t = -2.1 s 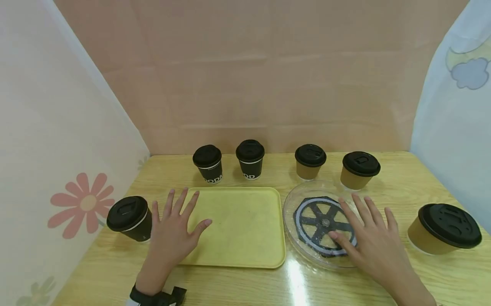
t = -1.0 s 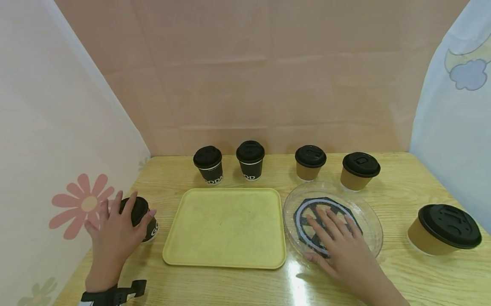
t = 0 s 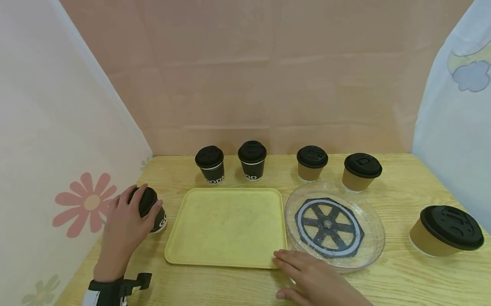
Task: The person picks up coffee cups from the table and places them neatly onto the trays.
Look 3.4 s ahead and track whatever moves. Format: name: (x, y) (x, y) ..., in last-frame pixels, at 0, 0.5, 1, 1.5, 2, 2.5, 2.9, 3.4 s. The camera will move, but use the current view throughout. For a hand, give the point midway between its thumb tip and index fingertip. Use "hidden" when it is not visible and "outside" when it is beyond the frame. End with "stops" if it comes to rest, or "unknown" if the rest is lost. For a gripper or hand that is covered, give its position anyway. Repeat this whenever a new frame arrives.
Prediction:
black paper coffee cup with black lid: (147, 210) (168, 197) (201, 190) (207, 190) stops
left hand: (154, 196) (176, 186) (211, 181) (221, 180) (221, 180) (218, 153) (219, 150) (224, 152)

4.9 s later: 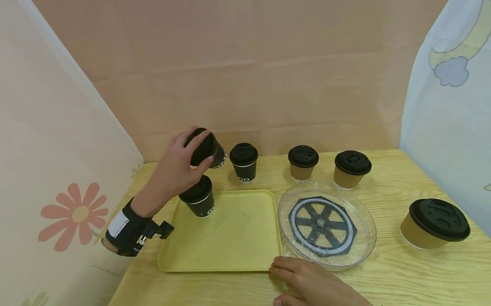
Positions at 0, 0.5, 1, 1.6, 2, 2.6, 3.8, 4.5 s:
black paper coffee cup with black lid: (206, 150) (218, 174) (225, 212) (222, 229) stops
left hand: (212, 145) (227, 176) (236, 214) (238, 228) (237, 231) (197, 242) (199, 258) unknown
right hand: (273, 291) (274, 291) (274, 292) (274, 291) (274, 291) (273, 290) (258, 178) (240, 155)

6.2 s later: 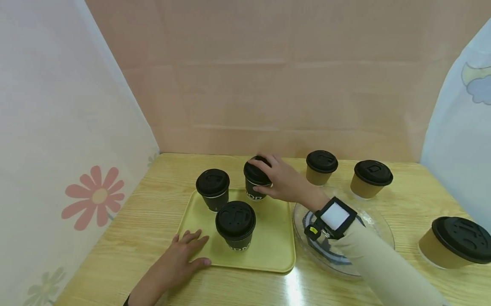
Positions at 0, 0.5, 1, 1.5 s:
black paper coffee cup with black lid: (258, 177) (254, 190) stops
right hand: (254, 176) (250, 192) (255, 189) (302, 156)

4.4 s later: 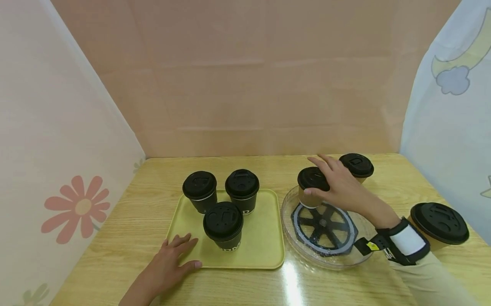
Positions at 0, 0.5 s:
right hand: (312, 176) (341, 155)

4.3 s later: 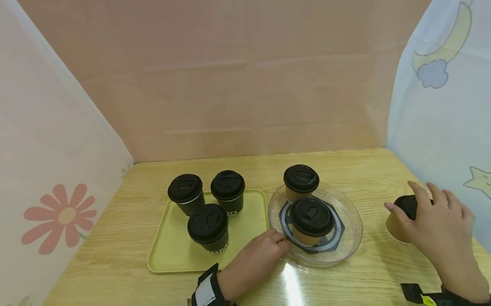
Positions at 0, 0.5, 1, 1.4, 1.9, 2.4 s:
brown paper coffee cup with black lid: (414, 219) (416, 220) (414, 219) (415, 219) (419, 211) (340, 217)
left hand: (290, 253) (278, 232) (296, 257) (287, 244) stops
right hand: (403, 195) (416, 201) (411, 204) (413, 205) (422, 193) (338, 215)

